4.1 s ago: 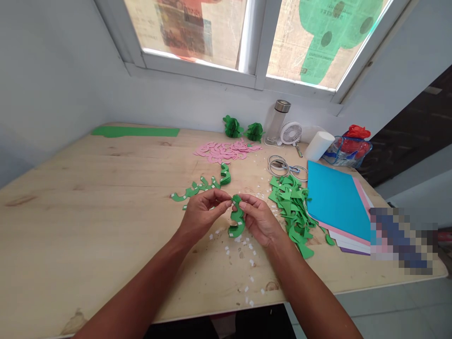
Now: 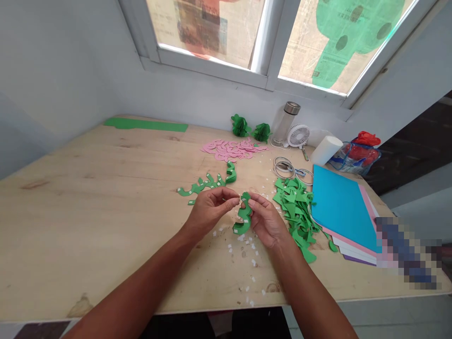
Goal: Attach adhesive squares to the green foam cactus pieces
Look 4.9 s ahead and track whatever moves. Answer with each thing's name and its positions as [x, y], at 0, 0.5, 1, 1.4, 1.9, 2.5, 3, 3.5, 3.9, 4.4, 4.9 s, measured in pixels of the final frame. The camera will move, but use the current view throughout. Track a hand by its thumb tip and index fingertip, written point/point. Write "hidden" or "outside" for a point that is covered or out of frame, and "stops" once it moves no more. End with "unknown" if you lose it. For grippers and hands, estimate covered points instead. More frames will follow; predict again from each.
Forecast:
stack of green foam cactus pieces: [244, 215] [241, 217] [241, 217] [241, 218] [241, 219] [241, 220] [239, 225] [239, 221] [240, 220] [239, 223] [236, 218]
left hand: [241, 200]/[240, 202] [241, 200]/[238, 206] [243, 201]/[239, 208] [243, 202]/[239, 207] [243, 202]/[238, 209] [242, 203]/[236, 207] [240, 206]/[240, 202] [238, 200]/[241, 197] [239, 202]/[239, 194] [244, 209]/[239, 212] [238, 199]/[231, 206]
right hand: [249, 202]/[248, 195] [245, 205]/[245, 197] [246, 205]/[244, 197] [245, 204]/[243, 198] [245, 206]/[243, 198] [244, 208]/[241, 201] [241, 212]/[238, 206] [244, 209]/[240, 201] [245, 208]/[240, 197] [242, 211]/[237, 196] [243, 204]/[238, 201]

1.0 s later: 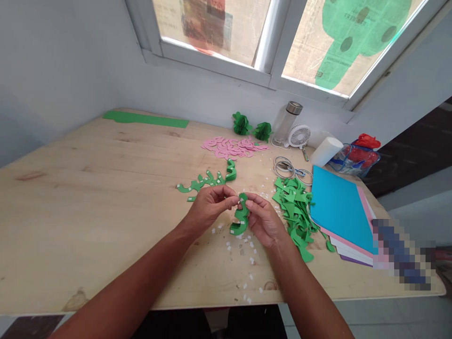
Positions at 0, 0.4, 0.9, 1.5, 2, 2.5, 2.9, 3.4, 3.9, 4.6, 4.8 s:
stack of green foam cactus pieces: [241, 216] [241, 216] [240, 217] [241, 218] [239, 223] [239, 219] [240, 219] [239, 221] [236, 216] [241, 206] [244, 204]
left hand: [244, 199]/[239, 206] [244, 200]/[239, 205] [243, 200]/[238, 207] [243, 201]/[236, 205] [240, 204]/[240, 200] [239, 198]/[242, 195] [240, 200]/[239, 192] [244, 207]/[239, 210] [239, 197]/[231, 204] [241, 199]/[238, 200] [246, 207]/[242, 200]
right hand: [246, 203]/[245, 195] [245, 203]/[243, 196] [245, 204]/[243, 197] [244, 206]/[241, 199] [241, 210]/[238, 204] [244, 207]/[241, 199] [245, 206]/[241, 195] [242, 209]/[237, 194] [243, 203]/[238, 199] [239, 204]/[236, 207] [242, 202]/[240, 205]

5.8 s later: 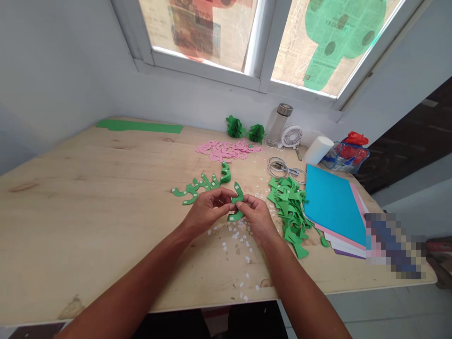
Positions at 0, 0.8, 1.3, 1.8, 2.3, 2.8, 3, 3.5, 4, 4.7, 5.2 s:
stack of green foam cactus pieces: [237, 202] [235, 203] [236, 204] [236, 206] [237, 208] [235, 211] [236, 212] [237, 214] [235, 206] [234, 196] [232, 194]

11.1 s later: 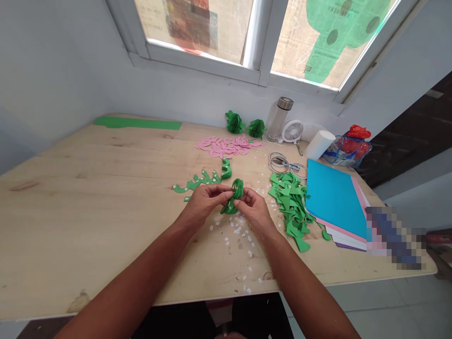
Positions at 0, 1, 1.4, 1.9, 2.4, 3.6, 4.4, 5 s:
left hand: [236, 195]/[237, 192] [233, 192]/[236, 191] [234, 193]/[237, 192] [235, 194]/[238, 194] [237, 197]/[239, 197] [234, 195]/[237, 192] [235, 195]/[230, 188] [234, 195]/[229, 188]
right hand: [232, 202]/[232, 193] [234, 202]/[234, 197] [234, 203]/[235, 197] [233, 199]/[231, 194] [233, 198]/[232, 194] [238, 198]/[237, 198] [239, 196]/[239, 190] [235, 203]/[233, 205]

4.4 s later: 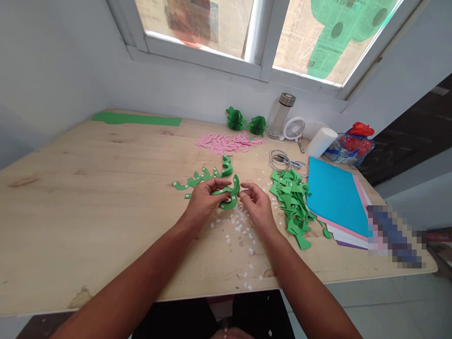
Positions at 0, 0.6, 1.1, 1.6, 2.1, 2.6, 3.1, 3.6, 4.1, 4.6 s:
right hand: [240, 194]/[240, 187] [236, 200]/[234, 203] stops

